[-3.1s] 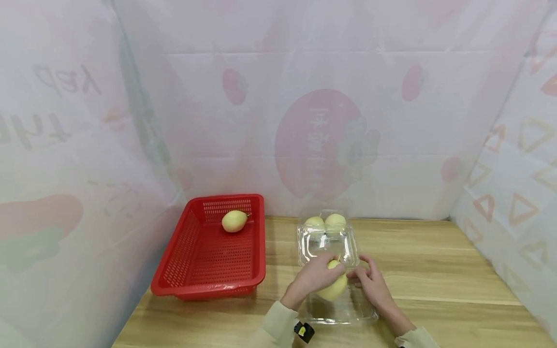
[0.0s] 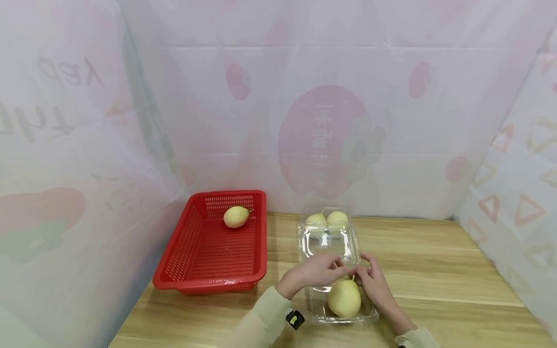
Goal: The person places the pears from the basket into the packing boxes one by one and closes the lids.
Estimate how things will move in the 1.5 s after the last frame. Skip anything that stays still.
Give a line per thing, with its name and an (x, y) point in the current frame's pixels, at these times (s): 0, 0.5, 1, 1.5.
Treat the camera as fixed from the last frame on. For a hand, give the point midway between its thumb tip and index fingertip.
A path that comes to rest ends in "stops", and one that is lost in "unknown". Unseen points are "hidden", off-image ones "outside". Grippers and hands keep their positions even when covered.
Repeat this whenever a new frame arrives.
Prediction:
left hand: (338, 271) (333, 257) (321, 237) (302, 218)

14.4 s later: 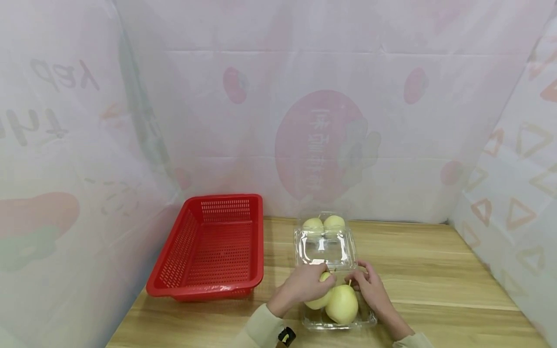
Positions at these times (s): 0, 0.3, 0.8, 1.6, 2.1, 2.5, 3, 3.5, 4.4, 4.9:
left hand: (325, 278) (325, 279) (325, 284) (319, 287) (315, 273) (305, 258) (292, 251) (293, 258) stops

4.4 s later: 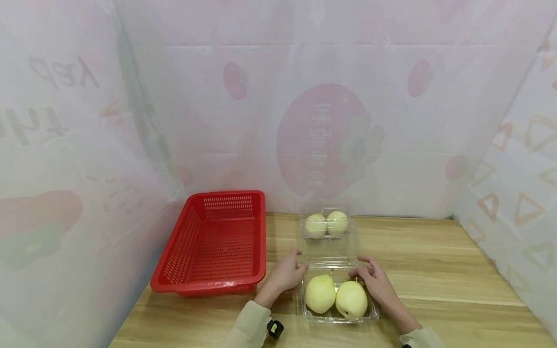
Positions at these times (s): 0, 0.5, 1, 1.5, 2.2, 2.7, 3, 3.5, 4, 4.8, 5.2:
clear plastic clamshell box: (336, 278) (336, 277) (337, 277) (338, 278) (339, 283) (340, 288) (340, 290) stops

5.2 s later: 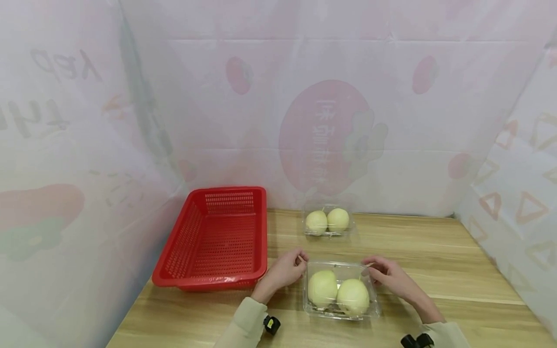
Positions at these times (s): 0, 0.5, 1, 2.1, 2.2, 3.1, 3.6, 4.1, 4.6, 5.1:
yellow pear: (352, 297) (352, 297) (352, 297) (353, 297) (353, 297) (345, 282) (344, 275) stops
yellow pear: (322, 288) (322, 288) (322, 288) (323, 288) (323, 288) (317, 272) (316, 265) stops
clear plastic clamshell box: (341, 289) (341, 290) (341, 290) (341, 291) (341, 290) (333, 276) (332, 269) stops
left hand: (299, 262) (300, 263) (299, 270) (300, 283) (300, 283) (296, 268) (294, 262) stops

